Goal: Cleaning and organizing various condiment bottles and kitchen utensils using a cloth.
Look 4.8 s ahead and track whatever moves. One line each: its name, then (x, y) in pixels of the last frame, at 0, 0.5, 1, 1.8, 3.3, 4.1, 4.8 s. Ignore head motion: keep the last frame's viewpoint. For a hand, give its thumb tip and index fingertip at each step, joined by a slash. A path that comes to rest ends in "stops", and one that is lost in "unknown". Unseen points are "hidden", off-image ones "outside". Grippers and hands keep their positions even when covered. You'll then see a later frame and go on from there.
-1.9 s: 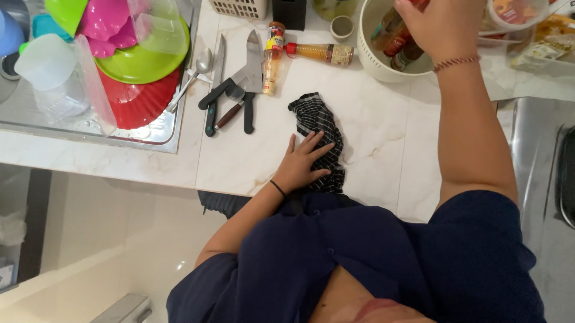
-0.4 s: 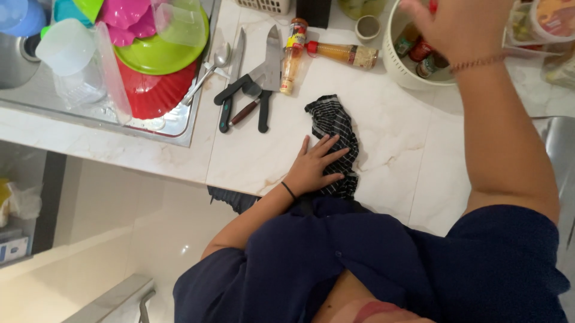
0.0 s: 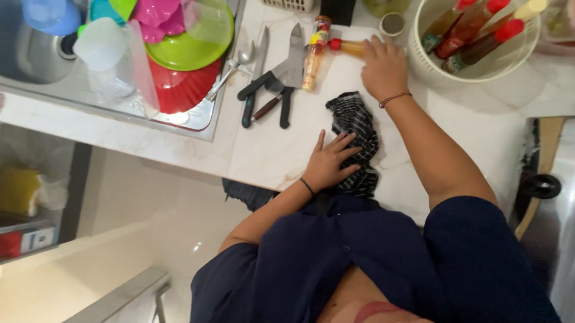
black checked cloth: (356, 136) (354, 138) (351, 130) (350, 167) (341, 162) (324, 162) (328, 163)
red-capped bottle of amber liquid: (359, 49) (372, 91) (293, 121) (332, 144) (348, 131) (502, 107) (468, 58)
left hand: (357, 169)/(359, 149) (351, 146)/(349, 127) (284, 121)/(281, 104) (327, 147)/(327, 137) (324, 119)/(332, 106) (330, 190)/(354, 158) (330, 191)/(353, 165)
right hand: (363, 66)/(365, 41) (380, 109)/(386, 86) (346, 144)/(354, 133) (376, 125)/(365, 120) (354, 131)/(353, 119) (523, 108)/(545, 104) (479, 50)/(500, 31)

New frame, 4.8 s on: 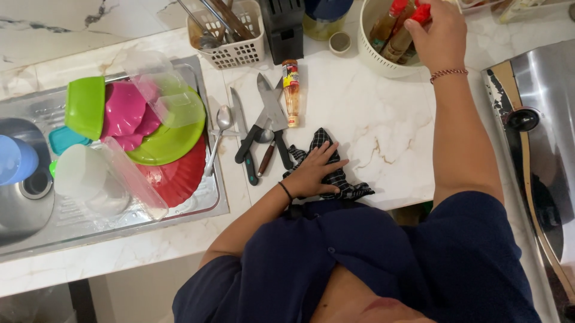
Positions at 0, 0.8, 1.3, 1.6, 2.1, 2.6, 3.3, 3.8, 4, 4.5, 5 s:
black checked cloth: (325, 168) (325, 168) (313, 169) (323, 172) (332, 133) (353, 133) (353, 135) (338, 135) (339, 135) (343, 137) (318, 152)
red-capped bottle of amber liquid: (404, 36) (394, 49) stops
yellow-capped sauce bottle: (291, 92) (291, 92) (285, 88) (292, 87) (335, 110) (333, 138) (324, 129) (322, 128) (331, 137) (331, 139) (330, 155)
left hand: (337, 192)/(348, 161) (339, 194)/(347, 164) (310, 116)/(288, 89) (295, 116)/(288, 87) (310, 122)/(316, 111) (316, 143)/(322, 131) (303, 125)/(299, 113) (305, 132)/(302, 118) (318, 146)/(315, 133) (325, 152)/(321, 139) (332, 162)/(306, 128)
right hand: (410, 27)/(419, 6) (413, 40)/(437, 20) (320, 168)/(322, 146) (337, 173)/(337, 165) (346, 146)/(339, 131) (370, 103)/(370, 93) (362, 114)/(372, 112) (341, 117)/(345, 102) (358, 104)/(346, 104) (353, 113)/(355, 114) (332, 160)/(329, 140)

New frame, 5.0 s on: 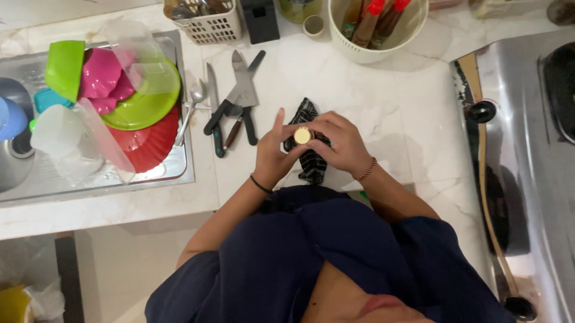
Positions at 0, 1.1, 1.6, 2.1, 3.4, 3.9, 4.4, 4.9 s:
black checked cloth: (308, 144) (308, 144) (308, 144) (308, 144) (308, 144) (305, 147) (322, 119) (333, 128)
yellow-capped sauce bottle: (304, 136) (412, 20) (404, 20) outside stops
round white plastic basket: (377, 24) (377, 24) (377, 24) (377, 24) outside outside stops
wide black-handled chef's knife: (244, 94) (244, 94) (244, 94) (244, 94) (244, 94) (244, 94) (209, 109) (232, 125)
left hand: (310, 146)/(283, 109) (329, 160)/(325, 129) (331, 162)/(329, 133) (331, 163)/(330, 134) (335, 165)/(331, 139) (302, 142)/(294, 124) (254, 145)/(240, 127) (243, 140)/(241, 126)
right hand: (308, 143)/(306, 123) (424, 5)/outside (410, 13)/outside (409, 36)/(420, 22) (375, 26)/(380, 27) (320, 134)/(315, 111) (317, 131)/(315, 121) (324, 127)/(319, 117)

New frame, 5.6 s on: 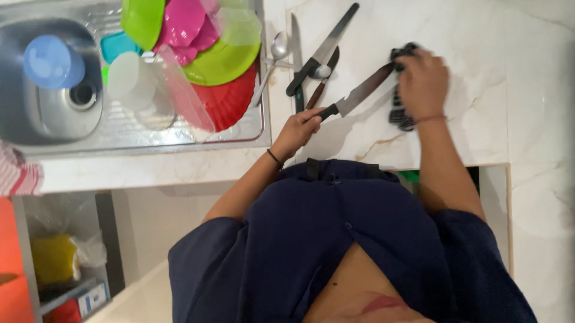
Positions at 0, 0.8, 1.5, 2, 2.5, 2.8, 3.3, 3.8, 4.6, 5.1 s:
black checked cloth: (402, 85) (411, 110) (417, 104) (417, 104) (417, 104) (417, 104) (417, 104) (417, 104) (392, 116) (400, 121)
wide black-handled chef's knife: (352, 99) (350, 97) (349, 96) outside outside outside outside hidden hidden hidden
long black-handled bread knife: (322, 51) (322, 51) (322, 51) (322, 51) (322, 51) (322, 51) (322, 51) (322, 51) (315, 56) (316, 66)
left hand: (319, 119)/(326, 110) (319, 129)/(325, 115) (327, 119)/(314, 81) (297, 128)/(285, 105) (296, 122)/(293, 105) (297, 122)/(295, 106) (300, 122)/(298, 108) (298, 124)/(297, 110) (299, 87)/(294, 70) (309, 87)/(300, 78)
right hand: (407, 75)/(401, 63) (406, 106)/(412, 86) (360, 103)/(363, 99) outside outside outside outside (447, 6)/outside (382, 123)/(397, 118) (398, 116)/(412, 113)

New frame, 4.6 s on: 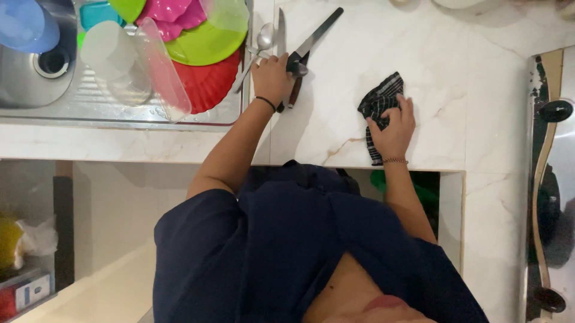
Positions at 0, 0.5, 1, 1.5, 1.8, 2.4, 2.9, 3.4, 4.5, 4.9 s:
black checked cloth: (380, 112) (386, 118) (360, 126) (409, 80) (371, 126) (411, 88) (411, 100) stops
long black-handled bread knife: (307, 45) (307, 55) (352, 98) (360, 107) (365, 107) (344, 96) (363, 106) outside outside outside
left hand: (289, 75)/(285, 57) (300, 76)/(291, 66) (336, 133)/(340, 131) (344, 135)/(349, 126) (349, 138)/(349, 126) (337, 138)/(332, 116) (365, 122)/(360, 105) (340, 139)/(337, 126) (342, 140)/(342, 129) (342, 138)/(342, 129)
right hand: (369, 119)/(385, 115) (385, 113)/(399, 110) (358, 133)/(346, 120) (408, 70)/(401, 54) (370, 129)/(358, 113) (401, 85)/(403, 67) (375, 134)/(370, 132) outside outside outside

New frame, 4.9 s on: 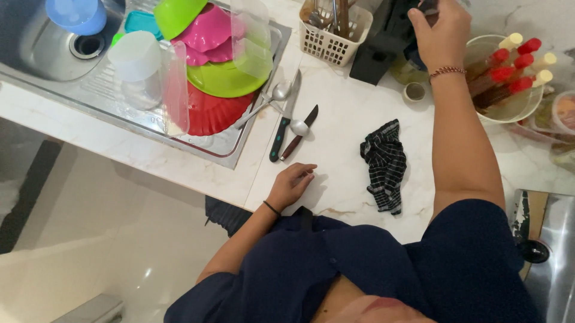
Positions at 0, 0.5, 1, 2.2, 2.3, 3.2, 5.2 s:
black checked cloth: (385, 165) (385, 165) (372, 168) (371, 161) (375, 159) (347, 145) (347, 145)
small wooden-handled paring knife: (300, 133) (300, 133) (302, 119) (324, 156) (322, 154) (316, 142) hidden
left hand: (312, 176)/(315, 167) (306, 169)/(309, 160) (295, 143)/(295, 129) (319, 165)/(315, 161) (315, 162)/(312, 160) (311, 152)/(316, 155) (267, 155)/(252, 139)
right hand: (416, 12)/(425, 7) (381, 118)/(388, 104) (364, 169)/(373, 153) (373, 150)/(364, 136) (379, 146)/(373, 131) (313, 175)/(308, 165) (368, 44)/(378, 36)

